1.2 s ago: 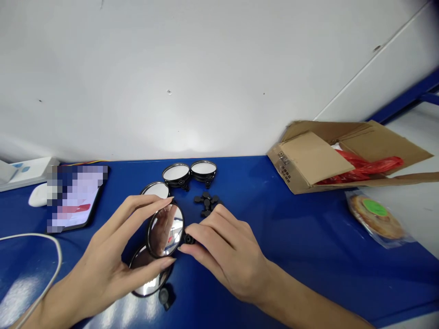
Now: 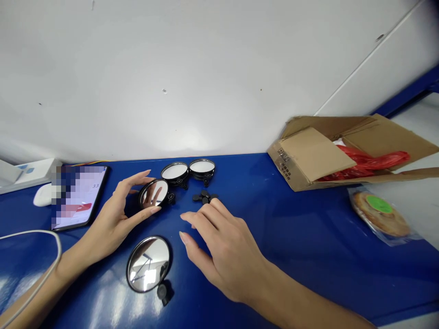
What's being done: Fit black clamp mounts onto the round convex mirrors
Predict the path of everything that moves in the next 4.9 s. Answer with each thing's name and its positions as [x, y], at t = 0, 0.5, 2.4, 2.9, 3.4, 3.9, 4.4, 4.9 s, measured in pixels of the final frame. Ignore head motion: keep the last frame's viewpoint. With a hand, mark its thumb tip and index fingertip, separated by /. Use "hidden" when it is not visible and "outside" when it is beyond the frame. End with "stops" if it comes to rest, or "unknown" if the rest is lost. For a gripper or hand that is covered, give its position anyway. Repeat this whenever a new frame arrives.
round black-rimmed convex mirror: [149, 263] [149, 263] [153, 259] [153, 254] [156, 262] [178, 238] [166, 242] [169, 262]
black plastic clamp mount: [164, 292] [164, 292] hidden hidden hidden [203, 240] [203, 245] hidden
right hand: [185, 231]/[183, 222] [185, 232]/[185, 224] [169, 291]/[168, 282] [167, 295]/[167, 281] [172, 286]/[172, 293] [203, 251]/[218, 274] [190, 240]/[212, 252] [169, 265]/[186, 261]

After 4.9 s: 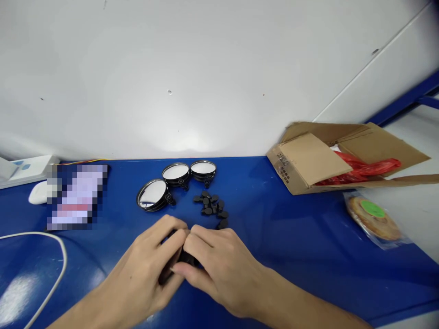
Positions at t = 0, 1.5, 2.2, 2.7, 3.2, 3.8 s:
round black-rimmed convex mirror: [171, 262] [174, 261] [175, 261] [175, 259] [175, 255] [173, 249]
left hand: [182, 254]/[194, 247] [182, 252]/[198, 246] [183, 252]/[199, 245] [185, 251]/[199, 245] [183, 249]/[198, 242] [180, 242]/[193, 228]
right hand: [171, 266]/[187, 262] [207, 201]/[207, 203] [208, 218]/[213, 224] [217, 220]/[217, 222] [217, 223]/[221, 220] [193, 239]/[201, 236]

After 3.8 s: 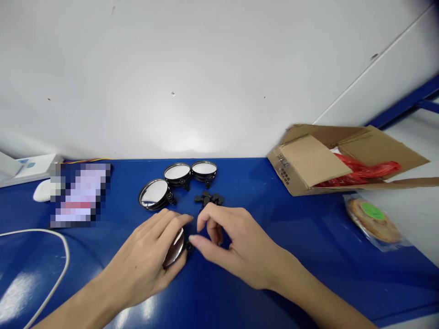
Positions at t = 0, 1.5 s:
round black-rimmed convex mirror: [174, 248] [210, 168]
left hand: [181, 241]/[194, 227] [184, 243]/[195, 214]
right hand: [194, 238]/[202, 235] [213, 173]/[218, 182]

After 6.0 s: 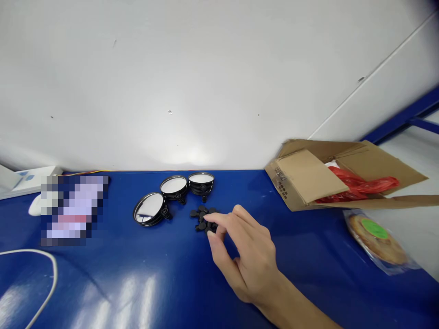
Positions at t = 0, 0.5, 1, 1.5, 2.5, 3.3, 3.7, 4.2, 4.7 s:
round black-rimmed convex mirror: [149, 207] [149, 207] [149, 207] [149, 207] [148, 211] [140, 209] [149, 236] [152, 262] [149, 250]
black plastic clamp mount: hidden hidden hidden hidden hidden [199, 229] [196, 238] [191, 234] [183, 246]
right hand: [212, 231]/[205, 221] [221, 225]/[211, 217] [215, 219]/[207, 220] [215, 217]/[208, 223] [207, 217]/[202, 218] [200, 231]/[198, 230] [198, 241]/[194, 239] [196, 239]/[191, 233] [186, 252]/[178, 244]

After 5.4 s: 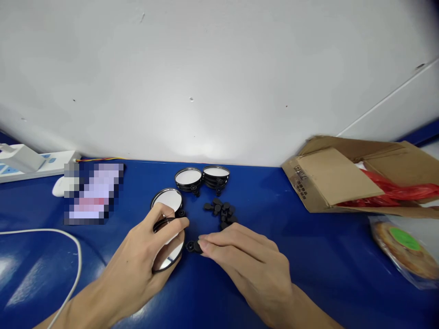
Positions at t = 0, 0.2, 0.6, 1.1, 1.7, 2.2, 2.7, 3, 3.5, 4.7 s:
round black-rimmed convex mirror: [169, 249] [169, 249] [171, 252] [172, 251] [184, 254] [193, 258] [197, 250] [195, 255] [198, 261] [198, 261]
round black-rimmed convex mirror: [167, 201] [167, 201] [167, 201] [167, 201] [167, 201] [167, 201] [167, 201] [167, 201] [168, 204] [165, 229]
black plastic clamp mount: [197, 247] [196, 247] [192, 249] [192, 248] [212, 254] [217, 270] [205, 278] [203, 285] stops
left hand: [169, 240]/[190, 229] [163, 246]/[188, 233] [164, 250]/[188, 236] [174, 248]/[192, 237] [183, 259]/[198, 228] [191, 266]/[205, 238] [180, 223]/[176, 198] [178, 215]/[165, 183] [177, 216]/[166, 184] [169, 234]/[170, 190]
right hand: [211, 248]/[200, 254] [212, 253]/[198, 253] [212, 256]/[194, 254] [205, 252]/[192, 249] [210, 251]/[214, 256] [213, 268]/[223, 271] [201, 277]/[208, 275] [197, 287]/[207, 282] [216, 236]/[224, 248] [226, 245]/[223, 243]

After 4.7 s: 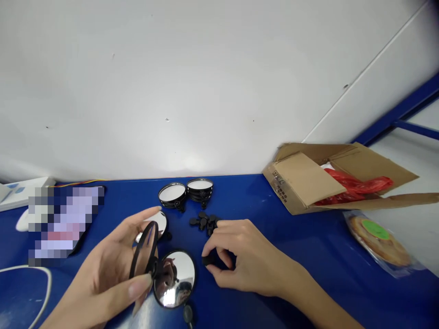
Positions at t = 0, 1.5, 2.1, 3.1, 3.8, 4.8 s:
round black-rimmed convex mirror: [145, 255] [149, 263] [154, 265] [158, 267] [162, 265] [172, 289]
black plastic clamp mount: [209, 260] [193, 260] [193, 263] [191, 269] [195, 269] outside
left hand: [148, 259]/[152, 211] [169, 253]/[171, 247] [168, 264]/[171, 251] [174, 253]/[174, 253] [178, 259]/[162, 223] [176, 284]/[167, 230]
right hand: [214, 262]/[210, 261] [187, 272]/[185, 255] [190, 270]/[185, 257] [191, 274]/[179, 264] [187, 297]/[176, 245] outside/[163, 259]

